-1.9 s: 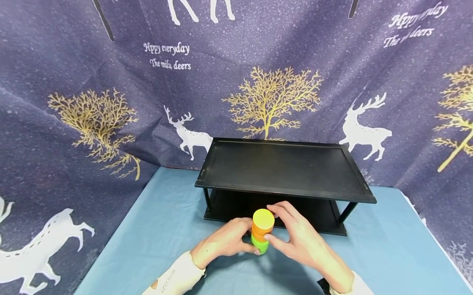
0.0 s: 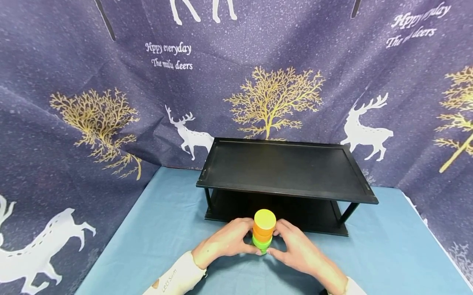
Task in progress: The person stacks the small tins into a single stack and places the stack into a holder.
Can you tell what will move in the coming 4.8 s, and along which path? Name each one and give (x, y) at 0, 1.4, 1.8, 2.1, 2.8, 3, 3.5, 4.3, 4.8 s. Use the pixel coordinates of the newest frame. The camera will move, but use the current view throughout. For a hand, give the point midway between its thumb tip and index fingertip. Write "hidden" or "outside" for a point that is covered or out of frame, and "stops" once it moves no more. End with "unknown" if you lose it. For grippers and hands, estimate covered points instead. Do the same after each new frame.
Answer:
stack of orange and green tins with a yellow top: (263, 232) (264, 231) (264, 232) (264, 232) (265, 232) (265, 232) (266, 231) (270, 228) (271, 224)

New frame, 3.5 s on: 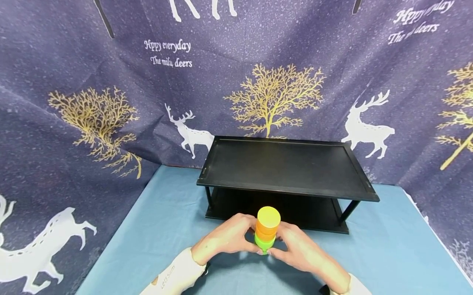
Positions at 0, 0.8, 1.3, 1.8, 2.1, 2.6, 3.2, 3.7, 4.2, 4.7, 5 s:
stack of orange and green tins with a yellow top: (267, 229) (271, 226) (272, 223) (274, 219) (276, 216) (279, 211) (283, 202) (285, 193) (287, 177) (289, 166) (289, 161)
left hand: (265, 245) (269, 243) (270, 240) (271, 236) (272, 234) (275, 230) (279, 223) (279, 214) (281, 200) (283, 187) (284, 181)
right hand: (263, 247) (267, 244) (269, 241) (270, 237) (272, 234) (277, 229) (280, 223) (283, 216) (286, 201) (289, 189) (290, 183)

